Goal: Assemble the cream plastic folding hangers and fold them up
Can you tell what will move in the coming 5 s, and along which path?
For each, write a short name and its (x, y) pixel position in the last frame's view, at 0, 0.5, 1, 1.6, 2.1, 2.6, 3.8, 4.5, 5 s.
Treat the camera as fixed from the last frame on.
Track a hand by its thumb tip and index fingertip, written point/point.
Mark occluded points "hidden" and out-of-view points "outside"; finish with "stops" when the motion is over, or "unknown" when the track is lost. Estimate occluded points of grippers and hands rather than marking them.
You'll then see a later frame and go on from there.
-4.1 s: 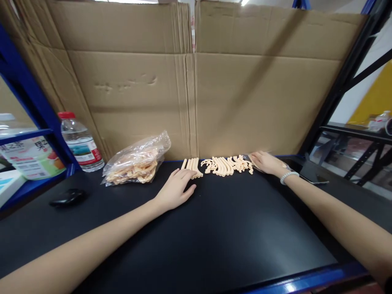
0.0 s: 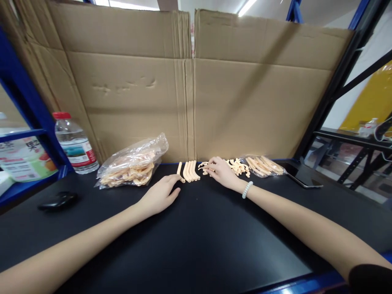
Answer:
cream plastic hanger arm: (179, 171) (176, 181) (171, 178) (175, 186) (178, 188) (179, 193) (179, 186) (179, 181) (179, 182)
cream plastic hanger hook: (203, 166) (203, 181) (201, 175) (206, 184) (205, 182) (203, 178) (204, 179) (196, 178) (197, 177)
left hand: (179, 188)/(183, 181) (177, 187)/(171, 189) (166, 182)/(170, 175) (191, 190)/(187, 190) (192, 193)/(189, 193) (195, 196)/(192, 198) (194, 190)/(188, 192) (199, 196)/(194, 194) (200, 195)/(195, 194)
right hand: (205, 169)/(202, 170) (213, 169)/(210, 170) (209, 177)/(205, 182) (202, 189)/(203, 189) (200, 192)/(203, 193) (200, 193)/(201, 194) (196, 195)/(201, 195) (217, 176)/(214, 177) (227, 175)/(225, 177)

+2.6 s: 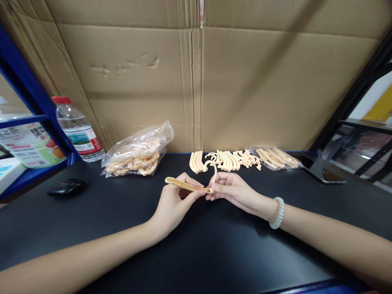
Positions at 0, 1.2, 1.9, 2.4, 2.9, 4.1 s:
cream plastic hanger arm: (187, 186) (187, 178) (187, 173) (186, 173) (186, 173) (191, 178)
cream plastic hanger hook: (213, 170) (215, 172) (206, 170) (206, 169) (207, 170) (208, 178)
cream plastic hanger arm: (235, 159) (235, 159) (236, 159) (237, 159) (240, 157) (224, 171)
left hand: (205, 190)/(201, 192) (204, 183)/(196, 184) (209, 190)/(203, 187) (210, 190)/(204, 187) (210, 191)/(206, 188) (214, 198)/(208, 195)
right hand: (210, 187)/(211, 188) (206, 189)/(211, 189) (228, 168)/(225, 169) (238, 167)/(236, 169) (242, 150)/(240, 153) (217, 191)/(214, 188)

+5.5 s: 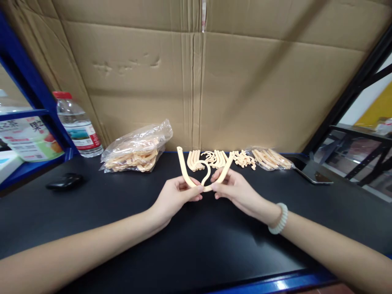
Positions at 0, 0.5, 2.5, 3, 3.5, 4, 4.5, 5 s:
cream plastic hanger arm: (186, 175) (191, 183) (194, 187) stops
cream plastic hanger hook: (206, 171) (218, 172) (212, 171) stops
cream plastic hanger arm: (224, 173) (232, 183) (236, 182) stops
left hand: (207, 188)/(201, 186) (187, 180)/(181, 179) unknown
right hand: (212, 187)/(216, 180) (234, 185)/(236, 183) (244, 161)/(243, 166) (260, 149)/(257, 151) (251, 160)/(246, 162) (233, 161)/(229, 163) (214, 159)/(212, 157) (212, 156)/(210, 157)

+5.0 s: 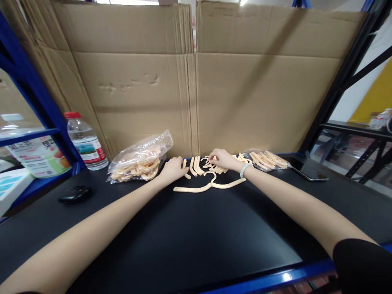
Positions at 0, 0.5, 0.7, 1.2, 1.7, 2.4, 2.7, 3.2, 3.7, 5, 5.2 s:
cream plastic hanger arm: (185, 168) (183, 162) (196, 162) (200, 188) (191, 192) (195, 195) (196, 197) (195, 194) (194, 185) (187, 184) (187, 185)
cream plastic hanger hook: (209, 160) (230, 160) (232, 158) (223, 176) (222, 175) (220, 178) (220, 178) (219, 178) (222, 180) (211, 178) (212, 177)
left hand: (188, 167)/(183, 165) (187, 162)/(185, 160) (198, 165)/(200, 163) (209, 186)/(201, 187) (208, 195)/(204, 193) (210, 198)/(207, 199) (210, 198)/(207, 200) (211, 199)/(206, 201) (211, 196)/(202, 190) (211, 194)/(208, 190) (212, 194)/(208, 191)
right hand: (211, 161)/(209, 162) (226, 150)/(225, 152) (226, 160)/(228, 160) (222, 185)/(223, 178) (219, 190)/(219, 188) (216, 193)/(218, 195) (215, 193)/(217, 195) (213, 194)/(218, 195) (212, 192)/(218, 195) (232, 161)/(227, 161) (235, 161)/(231, 157)

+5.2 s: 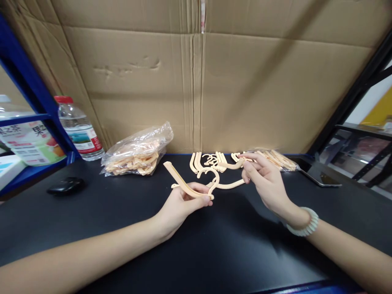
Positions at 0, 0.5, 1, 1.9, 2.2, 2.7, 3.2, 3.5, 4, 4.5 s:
cream plastic hanger arm: (185, 186) (184, 186) (185, 188) (189, 190) (186, 189) (186, 184) (189, 176) (194, 193) (195, 191) (196, 188)
cream plastic hanger hook: (214, 179) (207, 179) (205, 183) (207, 190) (207, 187) (213, 177) (214, 162) (219, 176) (216, 175) (217, 171)
cream plastic hanger arm: (233, 166) (221, 174) (243, 182) (232, 184) (229, 184) (233, 178) (236, 178) (235, 192) (235, 189) (235, 186)
left hand: (214, 199)/(210, 194) (214, 201)/(209, 196) (215, 202)/(210, 198) (218, 209)/(215, 206) (215, 205)/(210, 202) (214, 195)/(208, 194) (183, 174)/(181, 170) (187, 193)/(185, 190) (189, 191)/(190, 189) (190, 186)/(192, 183)
right hand: (244, 161)/(238, 156) (229, 178)/(224, 176) (220, 196)/(218, 189) (216, 208)/(215, 200) (214, 207)/(212, 202) (217, 196)/(217, 189) (239, 180)/(244, 177) (241, 190)/(246, 187) (241, 184)/(244, 187) (242, 181)/(240, 181)

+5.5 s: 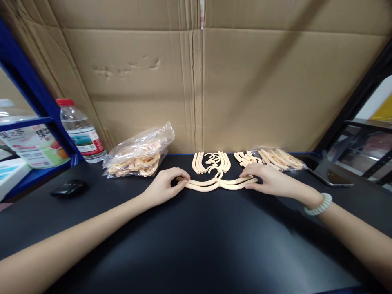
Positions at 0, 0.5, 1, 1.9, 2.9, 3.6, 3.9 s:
cream plastic hanger arm: (198, 188) (198, 188) (198, 189) (214, 184) stops
cream plastic hanger arm: (238, 186) (238, 186) (242, 188) (249, 185) stops
cream plastic hanger arm: (194, 164) (194, 164) (194, 164) (190, 163) (199, 182) (197, 187) (195, 191)
cream plastic hanger hook: hidden hidden hidden (209, 156) (228, 186) (235, 174) (232, 177)
left hand: (185, 181)/(190, 181) (184, 179)/(189, 181) (183, 177)/(187, 175) (194, 162)/(191, 157) (210, 185)/(203, 184) (215, 196)/(208, 192) (214, 197)/(209, 195)
right hand: (244, 184)/(241, 180) (244, 184)/(241, 181) (244, 176)/(240, 173) (207, 159)/(207, 160) (227, 189)/(223, 185) (226, 192)/(227, 179) (224, 194)/(222, 192)

